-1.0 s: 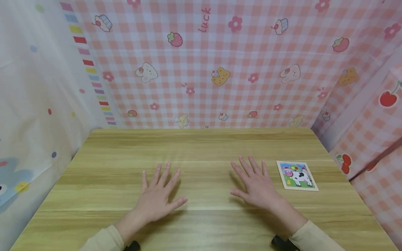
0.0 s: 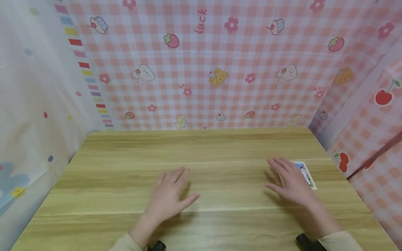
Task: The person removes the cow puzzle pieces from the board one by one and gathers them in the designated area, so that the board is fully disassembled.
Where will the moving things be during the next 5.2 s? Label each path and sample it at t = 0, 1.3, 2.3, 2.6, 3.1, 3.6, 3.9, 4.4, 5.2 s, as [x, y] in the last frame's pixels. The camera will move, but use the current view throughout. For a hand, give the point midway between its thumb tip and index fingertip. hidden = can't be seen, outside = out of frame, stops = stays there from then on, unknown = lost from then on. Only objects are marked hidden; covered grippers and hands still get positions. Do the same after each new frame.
wooden cow puzzle board: [304, 176] [292, 175] [245, 176] [231, 177] [219, 177] [213, 178] stops
blue and pink corner puzzle piece: hidden [282, 167] [236, 169] [221, 169] [210, 169] [204, 170] stops
blue and yellow edge puzzle piece: hidden [289, 166] [243, 167] [228, 168] [218, 169] [211, 169] stops
pink cow face puzzle piece: hidden [285, 173] [238, 174] [224, 175] [212, 175] [206, 175] stops
left hand: [194, 179] [229, 181] [236, 180] [225, 179] [215, 183] [208, 182] stops
right hand: [263, 171] [284, 174] [241, 171] [229, 170] [219, 169] [214, 170] [212, 171] [206, 165] [199, 166]

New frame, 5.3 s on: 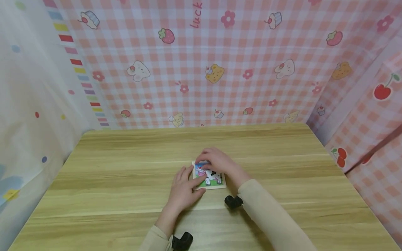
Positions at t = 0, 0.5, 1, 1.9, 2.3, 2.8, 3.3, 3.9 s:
blue and pink corner puzzle piece: [199, 167] [200, 166] [200, 166] [200, 166] [201, 164] [219, 160] [249, 164] [265, 164]
right hand: [197, 164] [197, 164] [197, 164] [197, 163] [198, 161] [218, 156] [245, 159] [259, 159]

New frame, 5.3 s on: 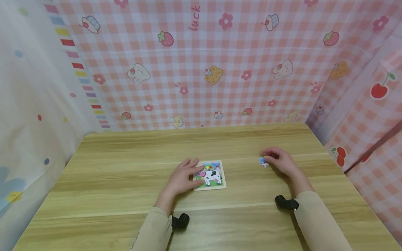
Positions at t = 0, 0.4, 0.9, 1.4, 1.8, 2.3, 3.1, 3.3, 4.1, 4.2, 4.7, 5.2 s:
right hand: [259, 154] [258, 151] [244, 153] [229, 157] [218, 160] [207, 162] [202, 166] [202, 166] [202, 165] [202, 164] stops

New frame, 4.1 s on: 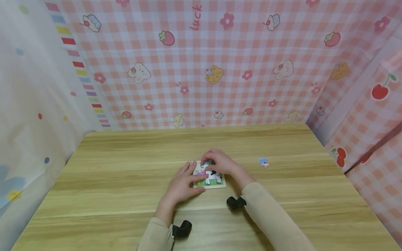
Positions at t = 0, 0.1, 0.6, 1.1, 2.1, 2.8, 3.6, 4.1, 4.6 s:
blue and yellow edge puzzle piece: [207, 165] [207, 165] [207, 164] [207, 164] [252, 161] [277, 160] stops
right hand: [202, 165] [202, 163] [203, 163] [203, 161] [245, 159] [269, 158] [269, 158] [269, 156] [259, 154]

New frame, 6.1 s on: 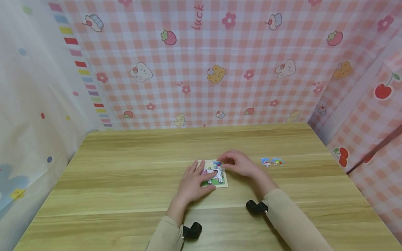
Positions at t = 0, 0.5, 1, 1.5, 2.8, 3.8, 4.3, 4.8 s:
blue corner puzzle piece with cow tail: [217, 165] [218, 165] [218, 164] [218, 164] [230, 164] [281, 161] [289, 162] [288, 162]
right hand: [217, 162] [213, 165] [214, 166] [214, 166] [226, 160] [274, 157] [282, 157] [281, 156]

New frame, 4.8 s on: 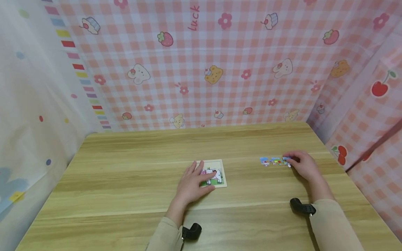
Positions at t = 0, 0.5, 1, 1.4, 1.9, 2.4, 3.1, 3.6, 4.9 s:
right hand: [280, 156] [281, 156] [281, 151] [261, 155] [233, 160] [210, 166] [200, 168] stops

